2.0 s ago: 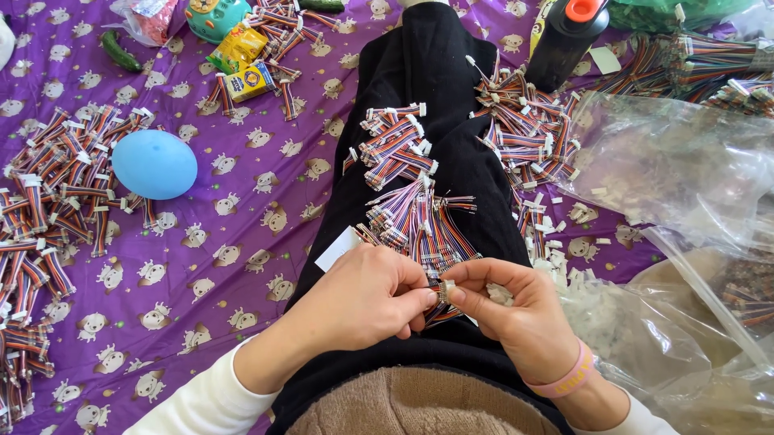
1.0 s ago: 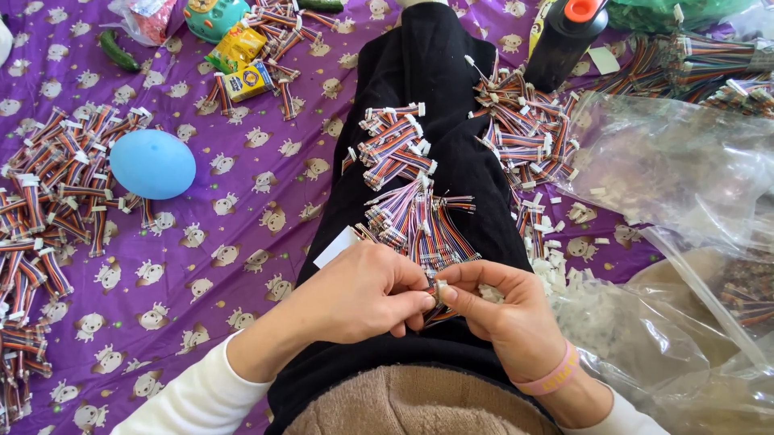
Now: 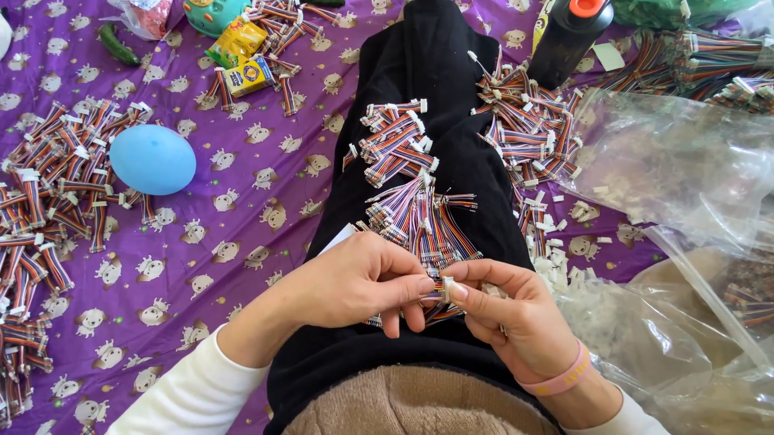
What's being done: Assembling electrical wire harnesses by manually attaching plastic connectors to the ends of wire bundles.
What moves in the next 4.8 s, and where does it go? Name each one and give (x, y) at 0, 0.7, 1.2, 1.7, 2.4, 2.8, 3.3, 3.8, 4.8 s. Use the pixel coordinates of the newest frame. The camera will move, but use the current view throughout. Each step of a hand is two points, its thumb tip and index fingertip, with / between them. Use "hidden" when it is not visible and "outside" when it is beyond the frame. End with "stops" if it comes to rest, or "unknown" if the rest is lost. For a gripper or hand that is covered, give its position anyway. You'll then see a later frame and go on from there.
multicolored wire bundle: (433, 291) (436, 288) (440, 282) (440, 278) (449, 274) (443, 270) (440, 274) (443, 272) (446, 262)
white plastic connector: (447, 289) (454, 286) (455, 282) (452, 278) (462, 269) (459, 272) (455, 274) (456, 274) (463, 264)
handful of white connectors: (492, 291) (498, 288) (498, 286) (498, 284) (509, 307) (508, 306) (504, 308) (503, 309) (508, 314)
left hand: (427, 289)/(418, 316) (427, 285)/(425, 303) (425, 279)/(419, 294) (429, 278)/(419, 288) (439, 277)/(441, 268) (430, 270)/(429, 270) (433, 277)/(422, 286) (440, 278)/(432, 276) (443, 276)/(441, 261)
right hand: (460, 297)/(450, 277) (465, 292)/(454, 272) (464, 290)/(452, 273) (457, 288)/(450, 273) (475, 273)/(461, 258) (469, 278)/(458, 261) (466, 282)/(454, 263) (467, 280)/(456, 261) (475, 271)/(459, 254)

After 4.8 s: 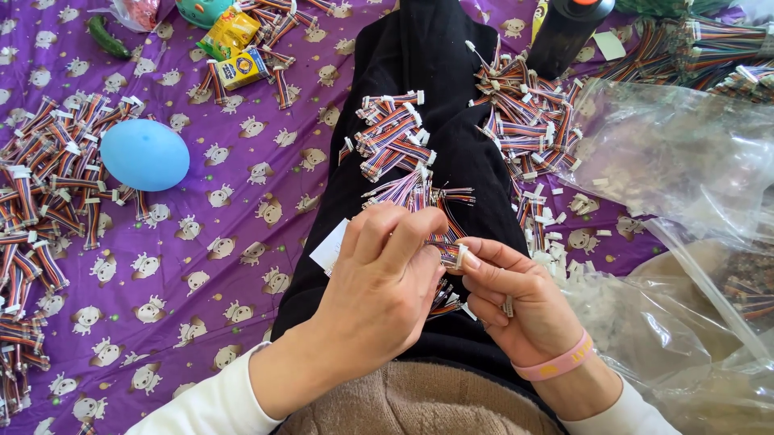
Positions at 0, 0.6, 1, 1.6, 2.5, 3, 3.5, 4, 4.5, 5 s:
left hand: (441, 268)/(439, 252) (441, 267)/(442, 252) (444, 267)/(448, 251) (421, 265)/(443, 246) (444, 265)/(439, 261) (440, 274)/(443, 269) (433, 276)/(439, 272) (432, 276)/(425, 281) (429, 267)/(424, 268) (436, 269)/(428, 270)

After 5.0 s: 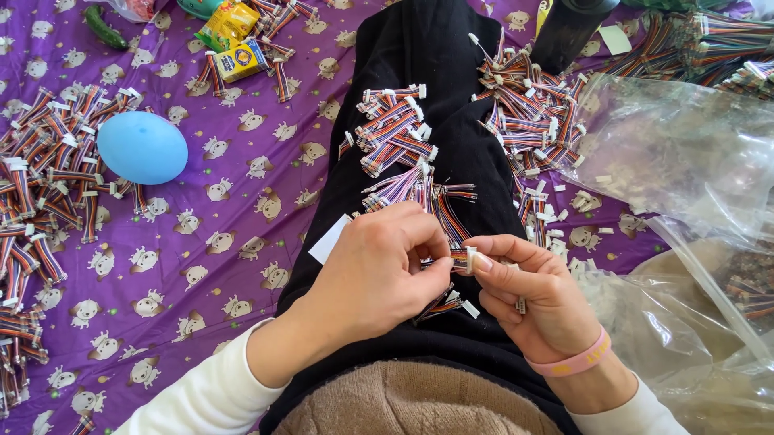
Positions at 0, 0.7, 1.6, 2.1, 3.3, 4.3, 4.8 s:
multicolored wire bundle: (455, 261) (454, 261) (410, 134) (423, 131) stops
white plastic connector: (470, 260) (465, 261) (434, 111) (449, 137) stops
multicolored wire bundle: hidden hidden hidden (458, 223) (433, 222) (437, 270) (445, 253)
handful of white connectors: (520, 302) (512, 300) hidden hidden (471, 260) (502, 264) (520, 266)
left hand: (442, 265)/(433, 266) (441, 268)/(442, 274) (410, 130)/(424, 137) (421, 194)/(396, 183) (415, 203)/(407, 205) (459, 253)/(479, 252) (455, 248)/(462, 255)
right hand: (486, 267)/(472, 245) (475, 267)/(467, 252) (509, 206)/(499, 212) (473, 241)/(473, 251) (455, 212)/(422, 230) (500, 249)/(476, 254) (508, 219)/(483, 215)

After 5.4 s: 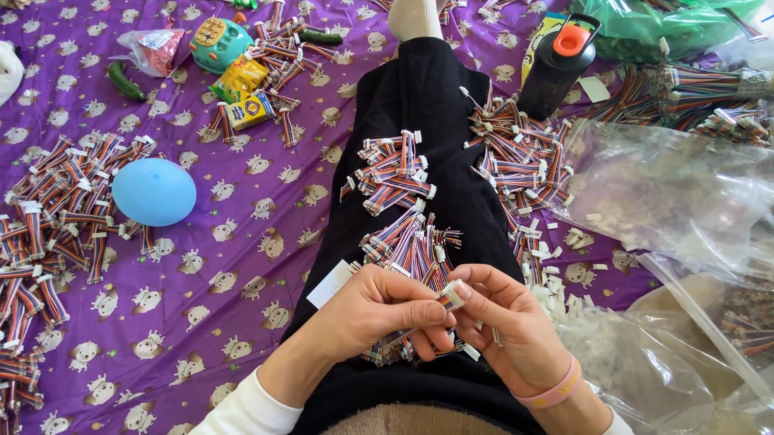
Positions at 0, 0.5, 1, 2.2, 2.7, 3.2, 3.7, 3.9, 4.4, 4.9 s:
multicolored wire bundle: (435, 307) (430, 317) (402, 318) (426, 306) (431, 302) (435, 298) (428, 304) (431, 301) stops
white plastic connector: (452, 291) (445, 307) (452, 304) (452, 301) (445, 299) stops
handful of white connectors: (491, 326) (494, 321) (499, 316) (498, 312) (491, 306) stops
left hand: (440, 311)/(449, 322) (430, 325)/(434, 337) (428, 316)/(429, 330) (426, 312)/(425, 328) (423, 306)/(414, 325) (427, 305)/(411, 326) (421, 302)/(414, 321) (425, 306)/(416, 327) (428, 300)/(427, 313) (426, 304)/(424, 310)
right hand: (465, 290)/(454, 281) (462, 316)/(445, 300) (467, 312)/(451, 296) (467, 312)/(453, 294) (452, 309)/(443, 293) (457, 305)/(449, 289) (447, 311)/(439, 295) (450, 310)/(443, 296) stops

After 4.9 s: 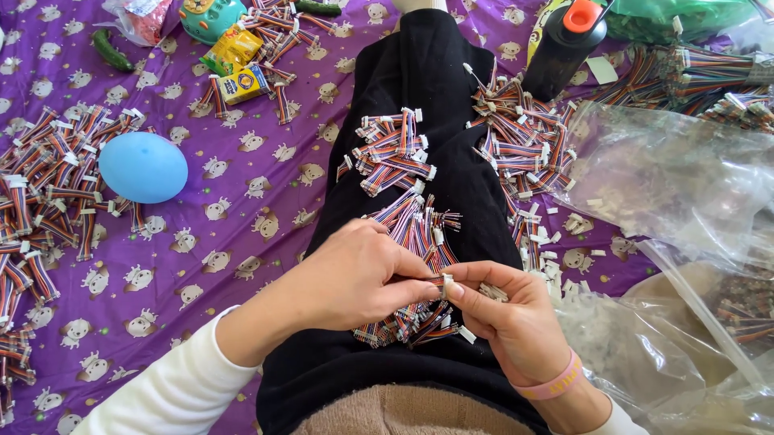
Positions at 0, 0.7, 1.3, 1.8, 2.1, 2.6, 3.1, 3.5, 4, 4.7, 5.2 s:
multicolored wire bundle: (433, 285) (425, 273) (445, 127) stops
white plastic connector: (447, 284) (440, 272) (420, 110) stops
multicolored wire bundle: hidden hidden (435, 307) (455, 265) (443, 259) (424, 281) (419, 329) (417, 290) (421, 317) stops
white plastic connector: hidden hidden hidden hidden hidden hidden hidden (457, 279) (451, 303) (453, 295) (455, 309)
handful of white connectors: (492, 291) (485, 293) hidden hidden hidden hidden hidden (491, 310) (482, 335) (503, 335) (513, 340)
left hand: (427, 291)/(424, 296) (425, 272)/(415, 274) (423, 308)/(383, 295) (428, 306)/(419, 306) (446, 301)/(456, 299) (441, 279)/(457, 274) (450, 310)/(464, 322) (425, 279)/(437, 288) (437, 314)/(443, 326) (436, 320)/(442, 332) (429, 324)/(427, 336)
right hand: (453, 294)/(444, 279) (452, 284)/(440, 266) (438, 317)/(445, 339) (444, 302)/(454, 328) (440, 316)/(434, 327) (475, 284)/(463, 311) (469, 278)/(451, 283) (472, 288)/(449, 261) (454, 300)/(441, 297) (468, 299)/(465, 292) (469, 318)/(455, 306)

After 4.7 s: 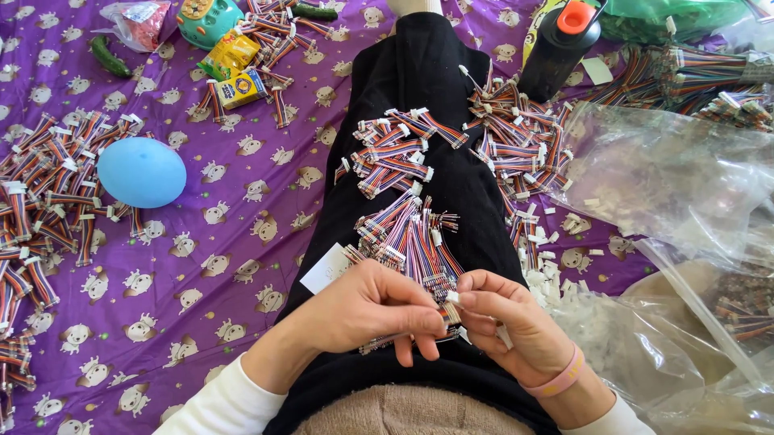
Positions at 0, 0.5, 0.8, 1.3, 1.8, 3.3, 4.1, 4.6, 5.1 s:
multicolored wire bundle: (421, 324) (423, 323) (425, 324) (427, 320) (436, 301) (414, 187) (399, 122) stops
white plastic connector: (452, 296) (455, 310) (453, 314) (452, 310) (446, 297) (432, 186) (393, 103) stops
multicolored wire bundle: hidden hidden hidden hidden hidden (438, 284) (447, 249) (433, 255) (418, 319)
handful of white connectors: (502, 335) (512, 339) (513, 342) (512, 340) (487, 302) hidden (490, 323) hidden hidden
left hand: (436, 321)/(442, 333) (429, 325)/(428, 337) (428, 324)/(429, 336) (428, 319)/(424, 334) (433, 304)/(420, 325) (419, 199)/(416, 210) (446, 276)/(460, 274) (447, 290)/(465, 285) (445, 296)/(464, 302)
right hand: (467, 299)/(464, 292) (468, 318)/(455, 306) (468, 322)/(449, 306) (466, 319)/(447, 305) (454, 305)/(445, 294) (458, 269)/(448, 276) (468, 288)/(462, 308) (447, 308)/(437, 329) (480, 271)/(452, 267)

